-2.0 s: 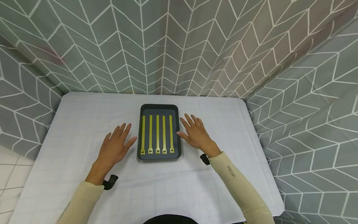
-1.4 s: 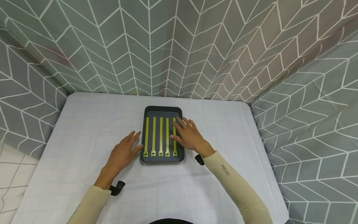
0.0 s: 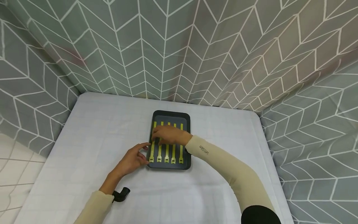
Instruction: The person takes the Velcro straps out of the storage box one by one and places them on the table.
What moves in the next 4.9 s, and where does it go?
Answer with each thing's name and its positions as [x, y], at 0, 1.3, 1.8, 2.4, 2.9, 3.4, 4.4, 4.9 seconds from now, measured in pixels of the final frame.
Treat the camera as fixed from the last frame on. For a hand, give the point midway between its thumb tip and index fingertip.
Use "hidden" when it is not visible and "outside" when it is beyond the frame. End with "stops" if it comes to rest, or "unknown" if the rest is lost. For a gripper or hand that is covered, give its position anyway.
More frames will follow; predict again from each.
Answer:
yellow Velcro strap: [153, 142] [153, 142] [156, 144] [155, 141] [160, 135] [168, 129] [200, 129] [211, 135]
right hand: [153, 144] [152, 148] [150, 148] [150, 143] [156, 137] [163, 130] [194, 125] [207, 129]

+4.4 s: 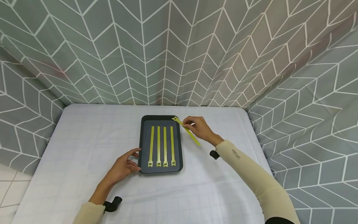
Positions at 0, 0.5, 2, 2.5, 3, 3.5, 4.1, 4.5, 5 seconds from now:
yellow Velcro strap: [187, 129] [199, 134] [210, 143] stops
right hand: [181, 126] [195, 129] [209, 138] [208, 139] [208, 139] [210, 138] [206, 131] [195, 129] [183, 127]

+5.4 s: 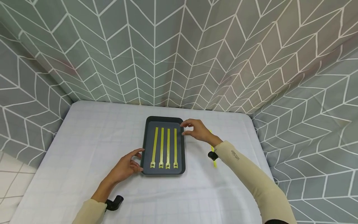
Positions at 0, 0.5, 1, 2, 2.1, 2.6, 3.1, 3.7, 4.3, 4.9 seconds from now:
yellow Velcro strap: [155, 147] [155, 147] [155, 147] [155, 147] [155, 147] [155, 147] [155, 148] [152, 147] [152, 143] [155, 137]
right hand: [180, 132] [169, 136] [156, 142] [152, 149] [152, 150] [152, 151] [153, 151] [150, 149] [150, 145] [153, 141]

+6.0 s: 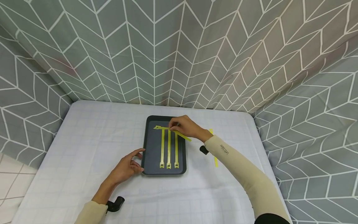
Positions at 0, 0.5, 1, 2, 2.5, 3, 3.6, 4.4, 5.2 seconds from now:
yellow Velcro strap: [173, 131] [182, 132] [188, 133] [202, 144] [206, 146] stops
right hand: [168, 131] [177, 131] [185, 130] [201, 142] [205, 144] stops

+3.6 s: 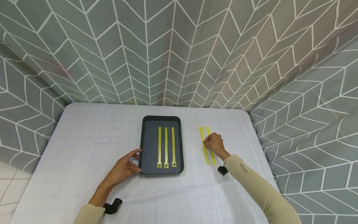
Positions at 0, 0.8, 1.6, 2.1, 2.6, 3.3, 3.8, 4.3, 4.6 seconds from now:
right hand: [203, 144] [204, 144] [204, 144] [204, 144] [203, 140] [193, 135] [182, 134] [172, 137] [166, 140]

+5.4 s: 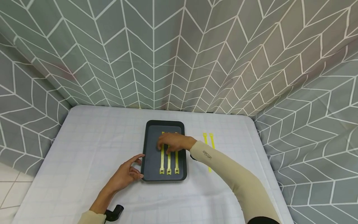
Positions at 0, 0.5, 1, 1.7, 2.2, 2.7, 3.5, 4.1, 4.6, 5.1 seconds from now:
yellow Velcro strap: [162, 153] [162, 153] [162, 153] [159, 154] [156, 152] [157, 148] [168, 137] [179, 136] [188, 136] [195, 144]
right hand: [161, 154] [160, 156] [159, 157] [156, 158] [153, 157] [153, 151] [166, 139] [175, 133] [185, 132] [194, 140]

